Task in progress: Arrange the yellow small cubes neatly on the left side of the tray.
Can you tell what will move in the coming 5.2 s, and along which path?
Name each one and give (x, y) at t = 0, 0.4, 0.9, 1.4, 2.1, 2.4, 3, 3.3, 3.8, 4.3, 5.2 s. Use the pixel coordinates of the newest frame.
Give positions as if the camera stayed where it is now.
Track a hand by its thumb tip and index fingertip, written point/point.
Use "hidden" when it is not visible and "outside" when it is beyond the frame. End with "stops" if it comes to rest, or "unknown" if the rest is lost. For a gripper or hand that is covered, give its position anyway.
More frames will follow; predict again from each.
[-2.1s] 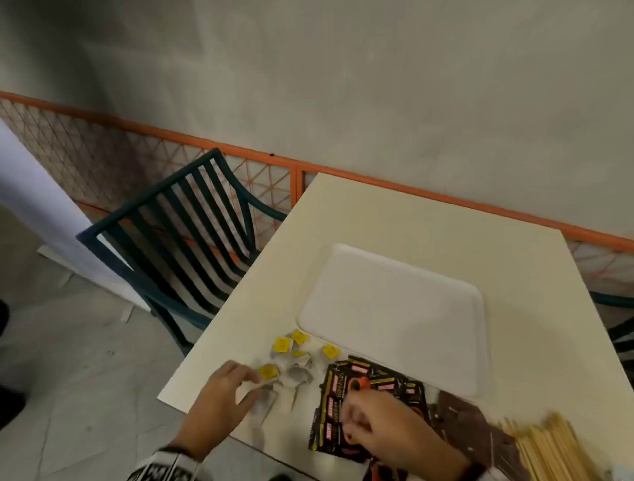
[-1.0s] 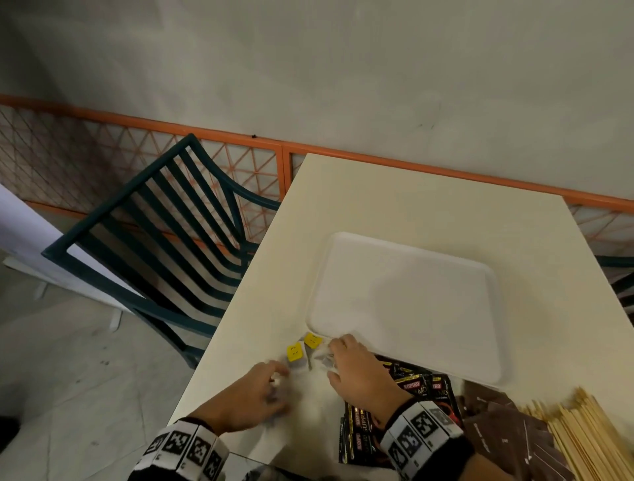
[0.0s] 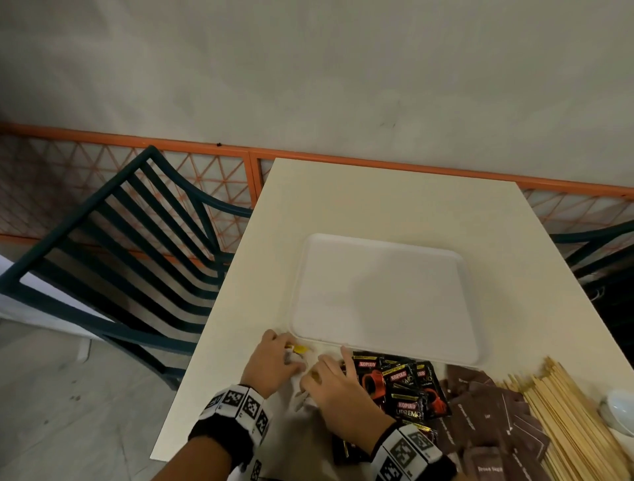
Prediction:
bunch of yellow-tagged tea bags: (296, 357) (287, 367) (297, 343) (341, 331) (390, 321) (373, 314) (338, 304) (304, 301) (296, 287) (285, 290) (282, 281)
yellow-tagged tea bag: hidden hidden hidden hidden (393, 318) (386, 315) (372, 281) (356, 270) (330, 274) (326, 253) (317, 244)
yellow-tagged tea bag: hidden hidden hidden hidden hidden hidden (362, 300) (326, 295) (317, 283) (304, 286) (304, 275)
left hand: (303, 363)/(295, 340) (288, 370)/(279, 360) (298, 326)/(314, 327) (342, 328)/(356, 323) (421, 333)/(392, 310) (399, 321)/(381, 307) (356, 307)/(347, 299) (318, 299)/(312, 292) (309, 286)/(303, 285) (295, 294)/(295, 287) (297, 278)/(291, 278)
right hand: (326, 410)/(316, 405) (305, 375)/(296, 359) (292, 340)/(296, 314) (336, 352)/(359, 293) (401, 314)/(396, 311) (392, 314)/(384, 298) (374, 284)/(372, 290) (358, 270)/(361, 273) (354, 279)/(347, 273) (338, 277)/(319, 256) (313, 257)/(312, 266)

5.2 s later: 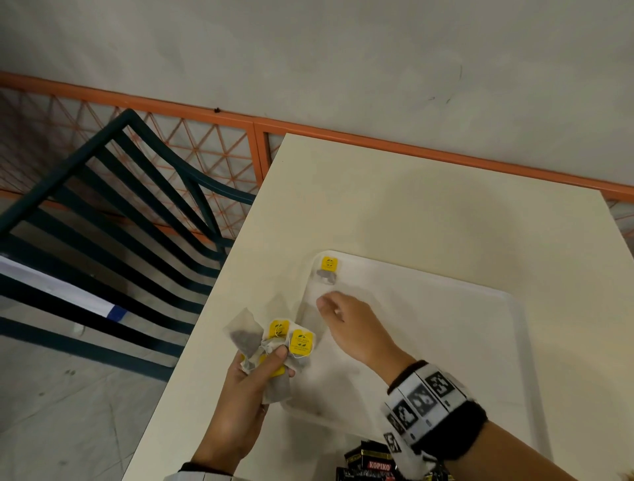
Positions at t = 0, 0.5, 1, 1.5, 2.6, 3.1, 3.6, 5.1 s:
bunch of yellow-tagged tea bags: (269, 349) (264, 342) (262, 341) (269, 345) (253, 353) (244, 315) (240, 317) (276, 345)
yellow-tagged tea bag: (301, 345) (315, 323) (350, 278) (349, 271) stops
yellow-tagged tea bag: hidden hidden hidden hidden (316, 321) (319, 297) stops
yellow-tagged tea bag: hidden hidden hidden hidden (247, 313) (250, 313) (253, 314) (339, 300)
left hand: (288, 360)/(286, 330) (284, 340)/(283, 326) (285, 337)/(279, 321) (283, 346)/(290, 336) (268, 339)/(277, 348) (252, 312)/(238, 309) (259, 314)/(247, 318) (295, 329)/(289, 325)
right hand: (319, 298)/(318, 304) (318, 327)/(323, 329) (356, 279)/(363, 277) (358, 268)/(367, 267) (319, 321)/(318, 311) (322, 298)/(339, 292) (322, 287)/(333, 284) (309, 319)/(312, 326)

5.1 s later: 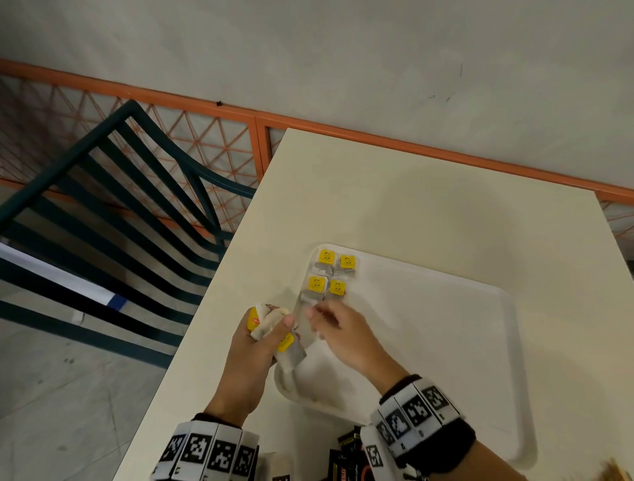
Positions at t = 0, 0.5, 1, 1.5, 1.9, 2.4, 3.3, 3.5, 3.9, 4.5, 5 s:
bunch of yellow-tagged tea bags: (274, 332) (271, 334) (251, 336) (265, 340) (262, 342) (280, 353) (273, 359) (273, 356) (262, 353) (255, 357) hidden
yellow-tagged tea bag: (289, 347) (292, 340) (312, 321) (308, 317) stops
yellow-tagged tea bag: hidden hidden hidden (278, 334) (322, 336) (317, 343) (330, 321) stops
yellow-tagged tea bag: hidden hidden hidden hidden hidden hidden (287, 367) (289, 364) (295, 371) (299, 346) (299, 345)
left hand: (293, 318)/(287, 314) (284, 336)/(287, 316) (267, 340)/(264, 320) (281, 339)/(276, 320) (288, 339)/(281, 329) (299, 342)/(308, 335) (285, 364)/(289, 344) (288, 361)/(285, 341) (285, 350)/(287, 343) (263, 356)/(271, 347) (292, 369)/(290, 355)
right hand: (307, 309)/(309, 316) (296, 342)/(296, 336) (315, 324)/(327, 321) (309, 309)/(314, 321) (320, 328)/(331, 340) (317, 350)/(318, 331) (334, 317)/(351, 309) (319, 322)/(321, 334) (300, 371)/(298, 363) (303, 350)/(312, 352) (286, 357)/(288, 352)

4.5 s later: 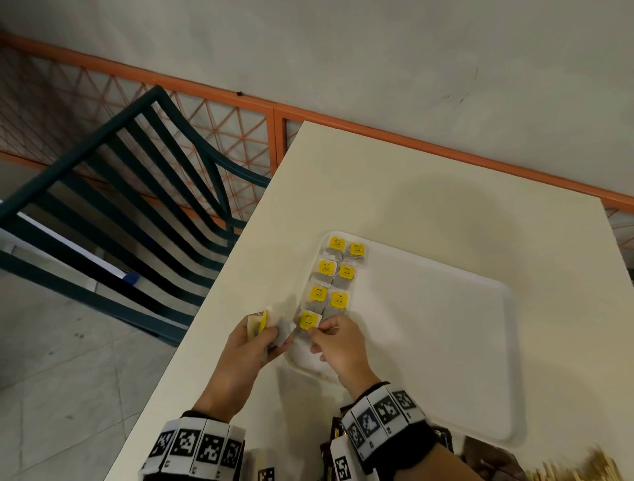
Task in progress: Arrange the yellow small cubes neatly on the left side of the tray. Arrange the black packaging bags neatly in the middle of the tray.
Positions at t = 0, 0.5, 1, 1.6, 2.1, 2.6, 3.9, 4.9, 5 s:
yellow-tagged tea bag: hidden (299, 330) (329, 331) stops
yellow-tagged tea bag: hidden (276, 336) (280, 346) (312, 347) stops
stack of black coffee sachets: hidden hidden hidden (356, 464) (356, 464) (343, 469) (322, 395) (260, 443) (265, 443)
left hand: (275, 326)/(283, 319) (302, 340)/(301, 327) (289, 332)/(309, 323) (319, 350)/(317, 338) (321, 378)/(320, 368) (349, 462)/(340, 411) (353, 385)/(359, 359) (279, 442)/(283, 408) (284, 439)/(289, 405)
right hand: (311, 327)/(320, 329) (297, 329)/(299, 326) (332, 330)/(343, 325) (372, 344)/(374, 347) (392, 444)/(392, 431) (411, 467)/(413, 429) (332, 412)/(337, 355) outside/(322, 447) (328, 479)/(338, 422)

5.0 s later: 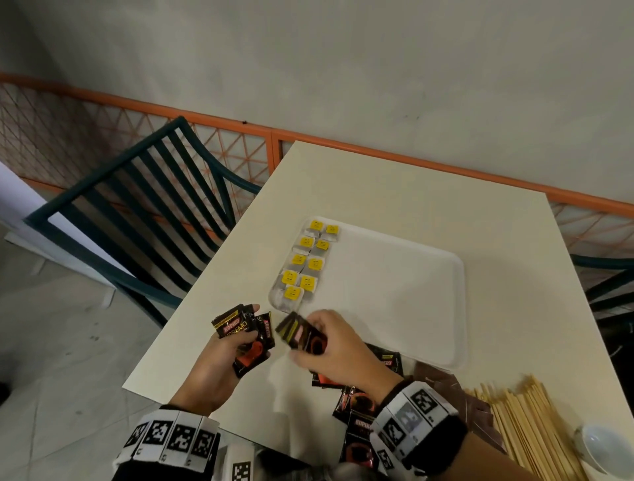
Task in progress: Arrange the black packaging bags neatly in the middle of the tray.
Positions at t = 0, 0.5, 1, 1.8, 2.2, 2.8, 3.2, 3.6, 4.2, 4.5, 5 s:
stack of black coffee sachets: (246, 336) (269, 322) (270, 337) (288, 357) (298, 358) (316, 311) (302, 298) (297, 299) (315, 280) (311, 268) (305, 268)
black coffee sachet: (302, 335) (285, 339) hidden hidden hidden hidden hidden hidden hidden hidden hidden
left hand: (259, 332)/(263, 306) (282, 306)/(291, 293) (285, 320)/(296, 303) (307, 351)/(312, 357) (318, 347)/(321, 355) (324, 270)/(347, 293) (327, 305)/(337, 291) (317, 305)/(322, 293) (328, 279)/(339, 272) (321, 260)/(325, 252) (317, 260)/(323, 258)
right hand: (289, 353)/(300, 324) (259, 345)/(271, 316) (331, 307)/(334, 301) (353, 444)/(340, 362) (364, 396)/(348, 367) (322, 299)/(318, 263) (282, 323)/(290, 241) (285, 316)/(277, 266) (307, 303)/(308, 233) (333, 269)/(343, 247) (338, 269)/(337, 267)

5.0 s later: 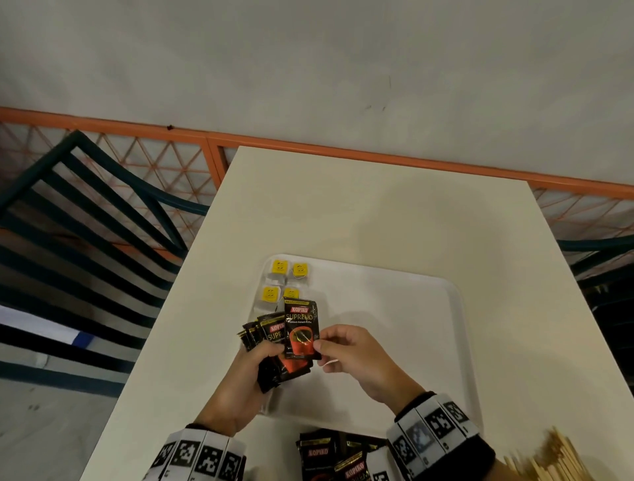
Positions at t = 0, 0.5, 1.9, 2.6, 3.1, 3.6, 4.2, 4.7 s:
black coffee sachet: (302, 329) (326, 270) (316, 258) stops
black coffee sachet: hidden hidden (320, 287) (350, 278) stops
black coffee sachet: hidden hidden hidden hidden hidden (302, 313) (319, 291) (319, 288)
left hand: (286, 348)/(294, 328) (275, 342)/(278, 323) (268, 328)/(278, 322) (277, 337)/(285, 324) (285, 334)/(293, 321) (288, 347)/(295, 326) (278, 347)/(281, 328) (283, 347)/(283, 327)
right hand: (316, 344)/(314, 342) (337, 287)/(336, 287) (332, 302)/(327, 300) (359, 287)/(364, 286) (348, 290)/(349, 293) (318, 329)/(317, 326) (329, 303)/(329, 305) (327, 295)/(330, 305)

